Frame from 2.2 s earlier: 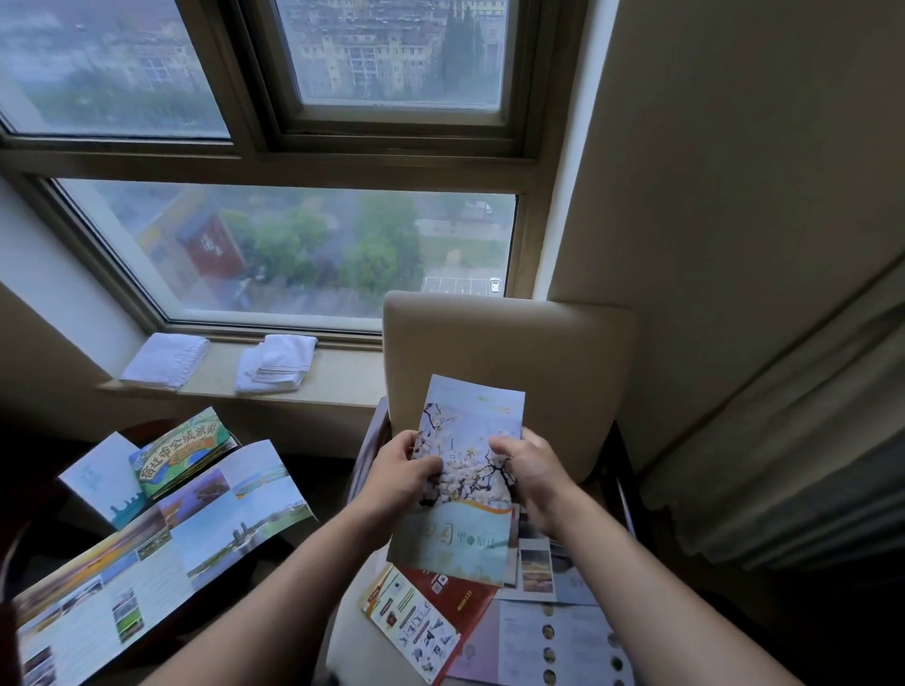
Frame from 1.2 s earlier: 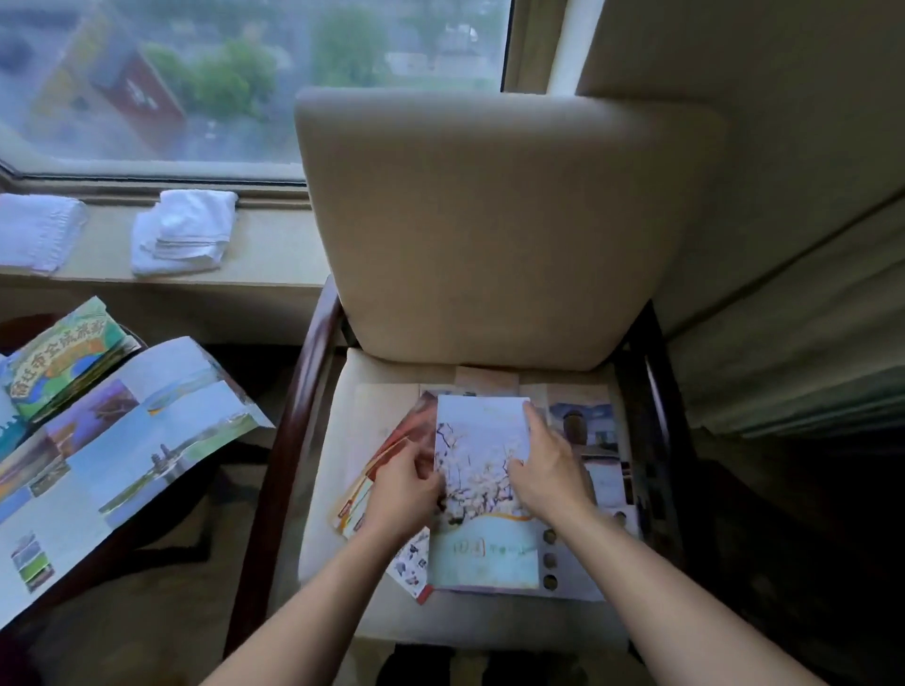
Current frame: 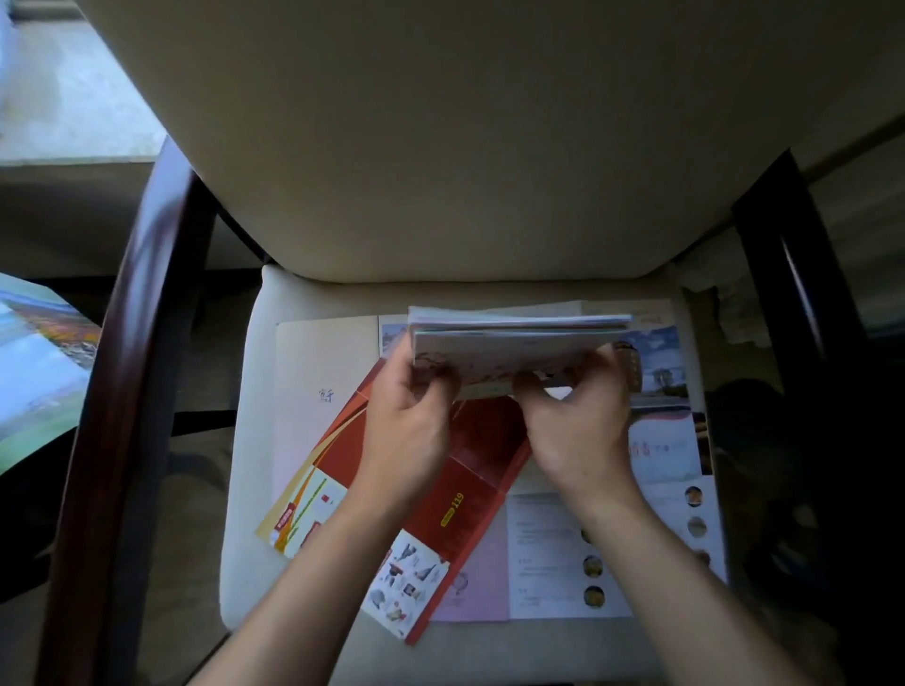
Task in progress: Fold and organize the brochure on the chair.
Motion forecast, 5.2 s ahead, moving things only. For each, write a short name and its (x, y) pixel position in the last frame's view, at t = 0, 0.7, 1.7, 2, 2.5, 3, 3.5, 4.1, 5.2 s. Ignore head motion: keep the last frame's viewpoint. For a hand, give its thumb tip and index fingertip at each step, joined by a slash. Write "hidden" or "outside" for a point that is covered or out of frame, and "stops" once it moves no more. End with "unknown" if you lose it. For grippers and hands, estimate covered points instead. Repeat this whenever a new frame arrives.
cherry blossom brochure: (509, 354) (562, 440) (619, 551) (619, 551) (619, 551) (619, 551) (619, 551) (589, 358) (607, 505)
red fire safety leaflet: (410, 495) (399, 477) (228, 595) hidden hidden (595, 474) (586, 473) (575, 454) (554, 519)
pale pink brochure with urn-shaped building cover: (622, 403) (622, 403) (622, 403) (622, 403) (622, 403) (622, 403) (622, 403) (622, 403) (489, 396)
left hand: (450, 372)/(473, 339) (390, 464)/(333, 390) unknown
right hand: (515, 372)/(532, 343) (600, 449)/(607, 414) unknown

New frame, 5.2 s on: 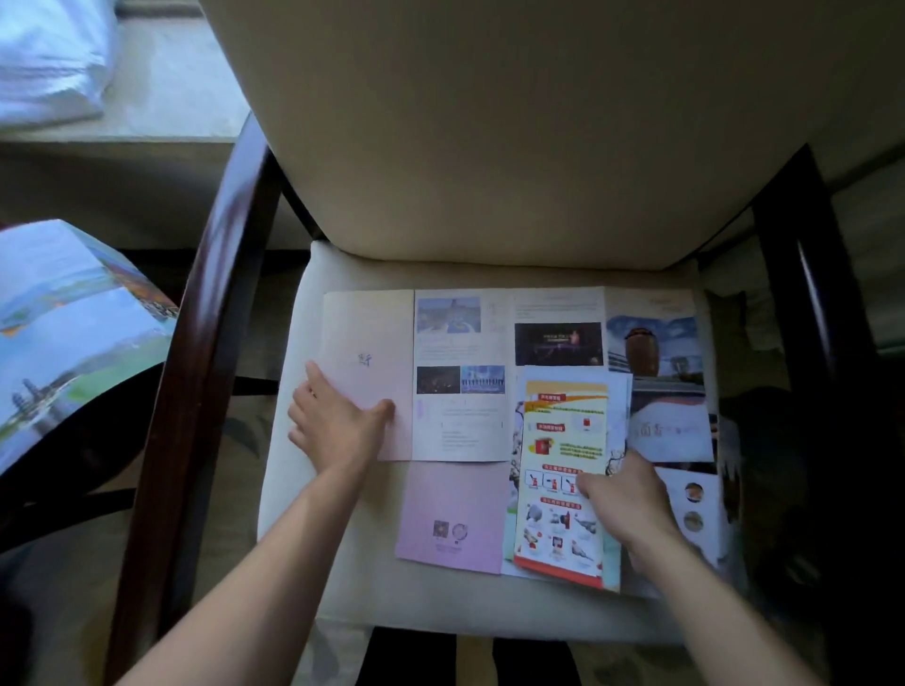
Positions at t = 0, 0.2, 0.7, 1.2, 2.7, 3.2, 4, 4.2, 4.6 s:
cherry blossom brochure: (611, 467) (615, 469) (522, 502) stops
red fire safety leaflet: (561, 481) (562, 486) (618, 563) stops
pale pink brochure with urn-shaped building cover: (509, 375) (512, 379) (466, 367) outside hidden hidden hidden hidden hidden
left hand: (382, 404)/(309, 371) (351, 380)/(345, 373) (294, 281)/(251, 293) unknown
right hand: (583, 478)/(575, 463) (581, 492)/(603, 470) (514, 410)/(568, 356) unknown

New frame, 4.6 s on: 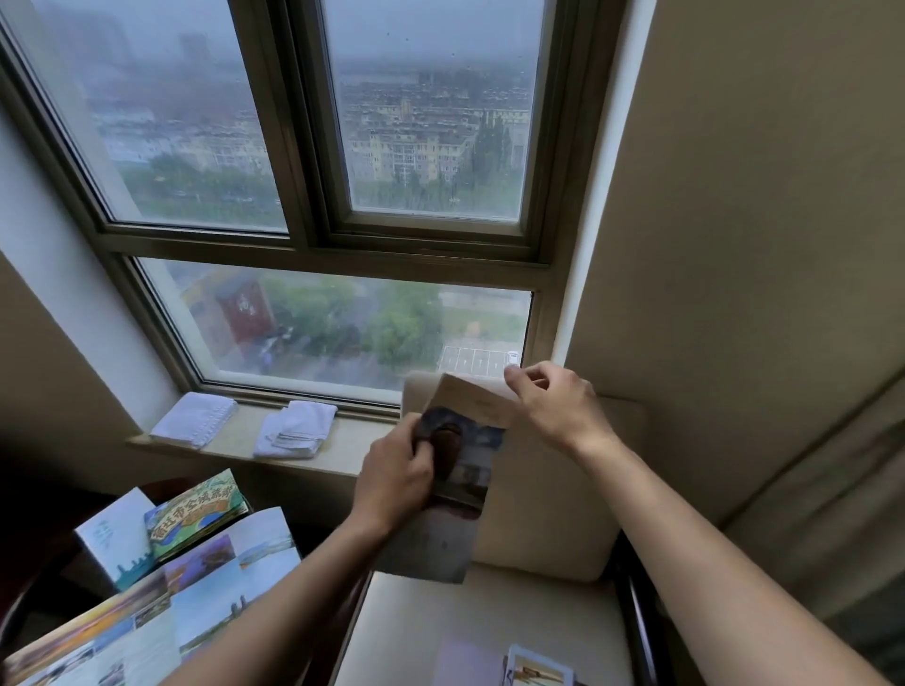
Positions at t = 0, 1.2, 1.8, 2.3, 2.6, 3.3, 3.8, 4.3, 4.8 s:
cherry blossom brochure: outside outside outside (546, 646) (524, 631) hidden hidden (461, 607) (461, 607)
red fire safety leaflet: (537, 672) (537, 672) (537, 672) (529, 606) (523, 596) hidden hidden (459, 601) (459, 601)
pale pink brochure with urn-shaped building cover: (450, 481) (544, 554) outside outside (523, 634) (470, 670) (453, 667) stops
purple food brochure with crab cover: (474, 665) (474, 665) (474, 665) (474, 665) (474, 665) (474, 665) (474, 665) (511, 615) (503, 606)
left hand: (423, 443)/(431, 443) (542, 564)/(530, 525) outside outside (501, 656)/(503, 638) outside/(458, 663) outside/(487, 665) outside/(488, 667) outside/(486, 660)
right hand: (503, 368)/(513, 381) (559, 550)/(550, 539) outside outside (532, 668)/(538, 644) outside/(476, 653) outside/(554, 651) (530, 651)/(531, 650) (558, 629)/(557, 631)

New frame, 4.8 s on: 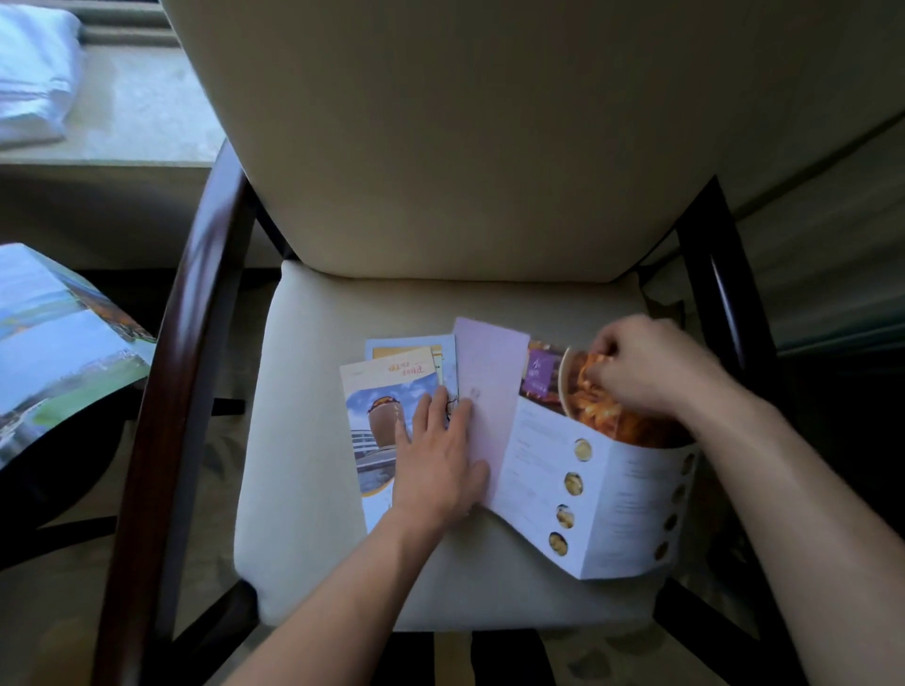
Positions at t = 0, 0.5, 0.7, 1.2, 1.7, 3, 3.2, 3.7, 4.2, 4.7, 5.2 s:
purple food brochure with crab cover: (573, 453) (614, 415) (634, 346) hidden hidden hidden hidden hidden hidden hidden hidden
left hand: (475, 460)/(462, 407) (472, 342)/(446, 302) (385, 254)/(373, 217) unknown
right hand: (591, 365)/(591, 370) (631, 285)/(635, 287) (746, 102)/(759, 86) unknown

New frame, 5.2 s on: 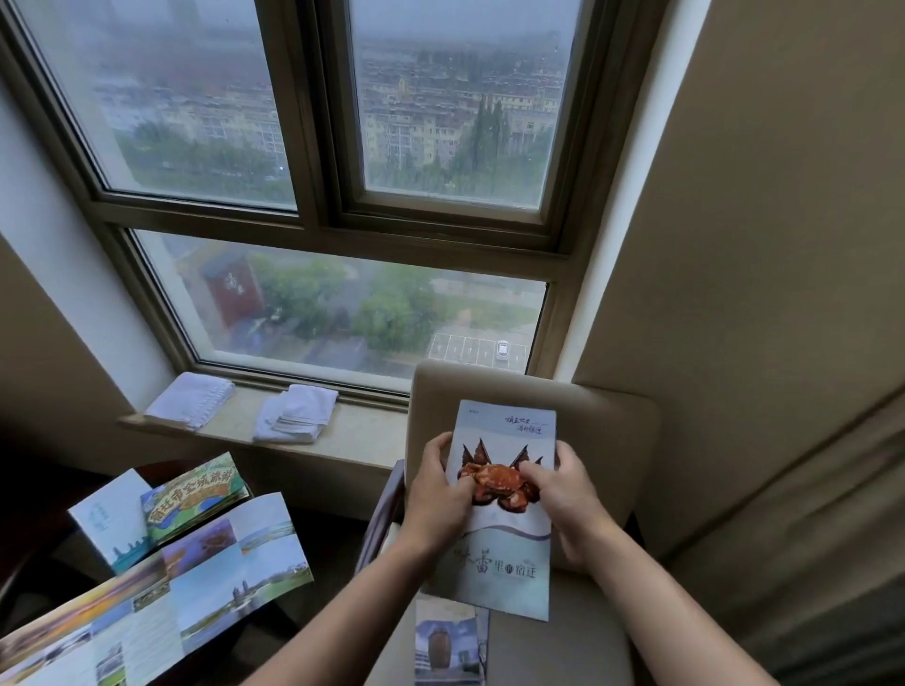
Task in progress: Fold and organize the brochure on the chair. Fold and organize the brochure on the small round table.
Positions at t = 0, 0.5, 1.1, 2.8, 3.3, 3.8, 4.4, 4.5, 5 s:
purple food brochure with crab cover: (499, 506) (470, 636) (448, 675) (449, 669) (416, 627) (416, 627) hidden hidden hidden
left hand: (480, 478)/(459, 433) (450, 621)/(442, 578) (438, 670)/(419, 634) (426, 666)/(425, 624) (284, 656)/(292, 639) outside outside outside outside
right hand: (519, 473)/(522, 451) (481, 613)/(499, 561) (451, 662)/(474, 617) outside/(467, 635) (351, 679)/(366, 635) outside (28, 661)/(52, 627) (42, 661)/(60, 630) (46, 663)/(77, 620)

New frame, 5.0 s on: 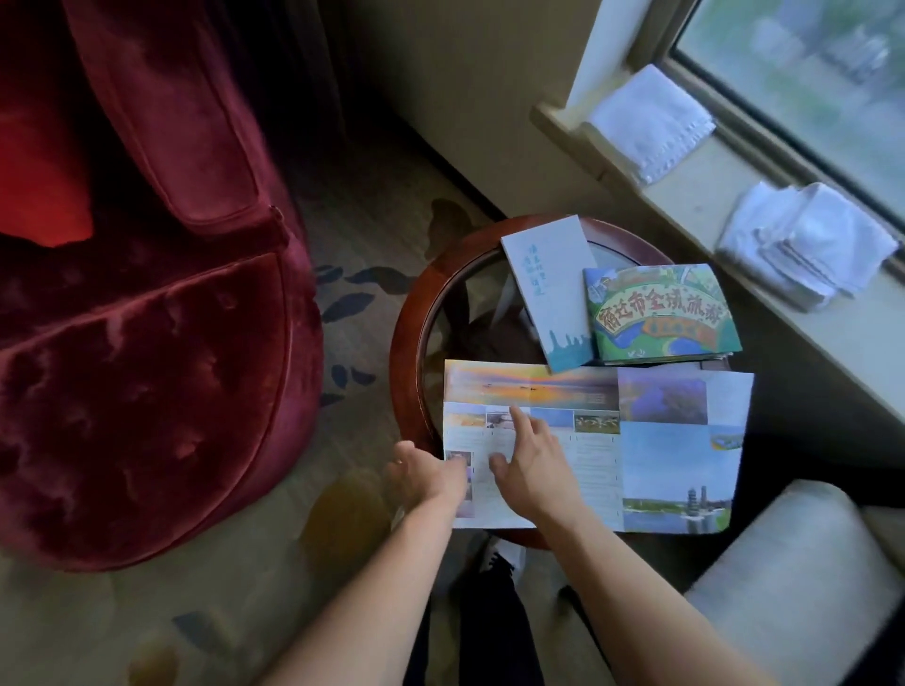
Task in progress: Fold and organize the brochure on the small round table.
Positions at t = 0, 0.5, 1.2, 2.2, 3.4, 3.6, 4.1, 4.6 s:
pale green landscape photo brochure: (601, 447) (541, 434) (545, 288) (429, 213) (618, 380) (568, 352) (550, 399) (515, 421)
left hand: (461, 459)/(421, 445) (448, 314)/(448, 345) outside outside (646, 268)/(672, 249) (572, 264)/(550, 216) (600, 376)/(581, 313) (520, 388)/(487, 367)
right hand: (495, 452)/(514, 408) (557, 343)/(580, 294) outside (736, 107)/(717, 87) (741, 184)/(715, 249) (793, 235)/(709, 256) (602, 371)/(580, 342) (560, 394)/(585, 353)

